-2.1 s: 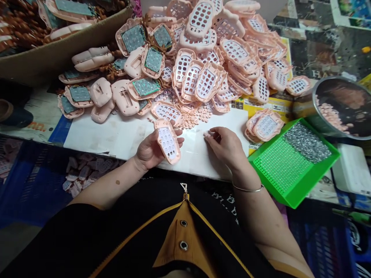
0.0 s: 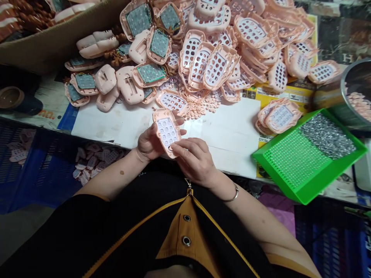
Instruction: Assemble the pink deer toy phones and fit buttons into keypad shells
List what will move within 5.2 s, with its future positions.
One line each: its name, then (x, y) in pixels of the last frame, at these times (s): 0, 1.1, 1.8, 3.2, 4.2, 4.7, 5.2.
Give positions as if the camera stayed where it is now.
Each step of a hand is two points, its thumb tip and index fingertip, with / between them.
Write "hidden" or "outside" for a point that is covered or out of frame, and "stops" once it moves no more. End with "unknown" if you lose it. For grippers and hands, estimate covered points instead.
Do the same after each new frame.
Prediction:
pink keypad shell: (167, 133) (297, 106) (286, 113) stops
pink keypad shell: (172, 101) (172, 101) (172, 101) (172, 99) (126, 122) (153, 126) (155, 128)
left hand: (159, 119)/(173, 109) (177, 119)/(185, 116) (234, 73)/(230, 48) (180, 119)/(173, 106) (106, 108)/(141, 109) (145, 118)/(170, 119) (152, 133)/(170, 114)
right hand: (178, 155)/(167, 148) (288, 117)/(279, 113) (277, 117)/(296, 102) (182, 119)/(180, 117) (156, 108)/(158, 115) (172, 140)/(162, 142) (167, 135)/(171, 138)

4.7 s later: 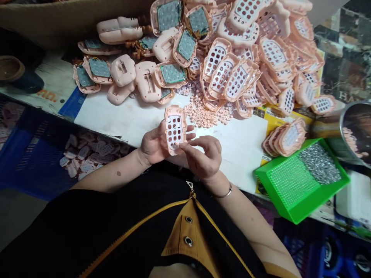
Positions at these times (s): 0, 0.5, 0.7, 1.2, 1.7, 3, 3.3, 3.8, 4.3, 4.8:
pink keypad shell: (175, 130) (179, 134) (179, 134) (176, 133) (173, 129) (155, 114) (164, 122) (168, 126) (190, 131) (213, 147)
white keypad button sheet: hidden hidden hidden hidden hidden (185, 104) (186, 108) (187, 105) (207, 119) (212, 132)
left hand: (167, 119)/(186, 124) (172, 137)/(187, 119) (174, 142)/(187, 120) (175, 149)/(183, 115) (169, 134)/(176, 106) (157, 131)/(171, 108) (157, 131)/(170, 107) (158, 129)/(171, 107) (173, 133)/(182, 110) (186, 137)/(195, 129)
right hand: (185, 146)/(175, 146) (184, 140)/(184, 144) (182, 141)/(184, 148) (180, 138)/(186, 150) (186, 148)/(182, 139) (195, 105)/(192, 104) (194, 116)/(182, 100) (197, 102)/(191, 104) (219, 117)/(217, 119) (219, 141)/(214, 133)

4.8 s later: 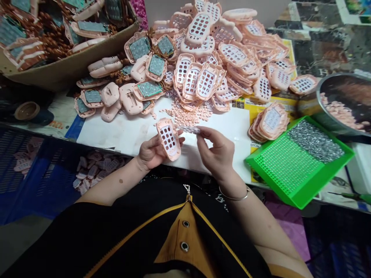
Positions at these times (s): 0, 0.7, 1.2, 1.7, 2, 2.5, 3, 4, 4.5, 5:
pink keypad shell: (169, 139) (170, 142) (138, 137) (148, 128) (178, 127) (206, 135) (281, 115) (276, 118) stops
pink keypad shell: (208, 81) (208, 81) (208, 81) (208, 81) (208, 81) (208, 81) (208, 81) (204, 74) (188, 110) (170, 116)
white keypad button sheet: (188, 130) (169, 141) (138, 137) (148, 127) (177, 126) (205, 133) (281, 114) (277, 118) stops
left hand: (161, 137)/(174, 130) (162, 138)/(182, 135) (123, 138)/(149, 123) (135, 122)/(157, 115) (166, 119)/(186, 115) (202, 130)/(214, 127) (204, 125)/(198, 118) (192, 108)/(189, 109) (181, 99)/(186, 108) (163, 104)/(176, 105)
right hand: (195, 137)/(190, 131) (182, 157)/(168, 150) (171, 137)/(161, 129) (174, 120)/(172, 116) (183, 154)/(185, 136) (208, 156)/(199, 143) (268, 124)/(263, 125) (207, 95)/(205, 100) (194, 129)/(193, 130) (206, 116)/(205, 120)

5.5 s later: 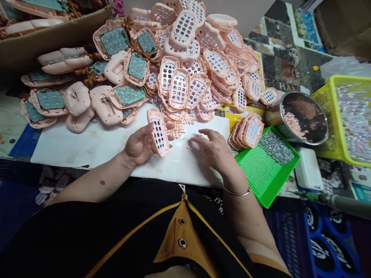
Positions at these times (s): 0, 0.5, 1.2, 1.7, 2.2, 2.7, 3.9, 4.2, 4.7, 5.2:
pink keypad shell: (158, 133) (160, 134) (167, 146) (163, 143) (148, 134) (150, 133) (164, 149) (164, 146) (160, 140) (262, 121)
white keypad button sheet: hidden hidden hidden hidden hidden hidden (167, 145) (163, 144) (160, 138) (263, 120)
left hand: (153, 124)/(167, 118) (152, 125)/(168, 119) (159, 137)/(178, 132) (158, 138)/(175, 127) (136, 123)/(158, 115) (138, 127)/(158, 112) (155, 139)/(169, 139) (155, 136)/(168, 139) (149, 129)/(167, 129) (161, 131)/(177, 124)
right hand: (201, 142)/(191, 139) (189, 151)/(189, 153) (183, 148)/(177, 148) (165, 171)/(161, 165) (163, 164)/(154, 149) (194, 115)/(194, 119) (178, 148)/(169, 147) (176, 152)/(165, 142) (166, 170)/(160, 144) (244, 134)/(248, 118)

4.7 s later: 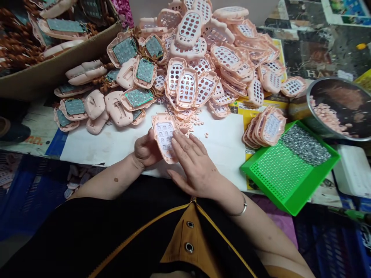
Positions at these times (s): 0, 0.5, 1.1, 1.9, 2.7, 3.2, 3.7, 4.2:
pink keypad shell: (166, 138) (282, 114) (278, 127) stops
pink keypad shell: (187, 87) (187, 87) (187, 87) (177, 144) (157, 130) (159, 132) (164, 132) (165, 134)
white keypad button sheet: (166, 136) (283, 113) (278, 127) stops
left hand: (155, 128)/(174, 128) (165, 129)/(184, 122) (165, 131)/(180, 125) (185, 159)/(178, 126) (162, 128)/(168, 120) (146, 113)/(166, 117) (150, 116)/(171, 119) (153, 119)/(172, 121)
right hand: (173, 167)/(166, 142) (260, 131)/(264, 112) (202, 107)/(195, 104) (195, 146)/(194, 144) (201, 122)/(199, 125) (205, 123)/(202, 124) (202, 126)/(198, 129) (179, 160)/(165, 152)

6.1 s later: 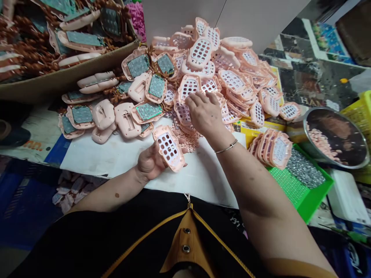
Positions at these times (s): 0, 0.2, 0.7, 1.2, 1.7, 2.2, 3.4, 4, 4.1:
pink keypad shell: (169, 148) (161, 143) (154, 144) (157, 146) (163, 148) (186, 169) (189, 153) (189, 167) (189, 167)
pink keypad shell: (189, 88) (192, 95) (193, 103) (214, 118) (207, 125) stops
pink keypad shell: (218, 100) (214, 99) (224, 124) stops
white keypad button sheet: hidden hidden hidden (176, 116) (196, 127) (202, 157) (187, 151) (189, 161) (189, 161)
left hand: (158, 141)/(176, 132) (149, 137)/(167, 124) (135, 131)/(160, 126) (145, 138)/(165, 130) (153, 141)/(171, 134) (180, 170)/(194, 149) (172, 146)/(191, 146) (177, 147)/(205, 160) (174, 146)/(203, 159)
right hand: (190, 107)/(181, 103) (205, 116)/(196, 107) (181, 122)/(178, 123) (180, 113)/(179, 115) (204, 131)/(204, 134) (201, 155)/(199, 147) (196, 174)/(184, 163) (184, 180)/(181, 160) (184, 179)/(180, 161)

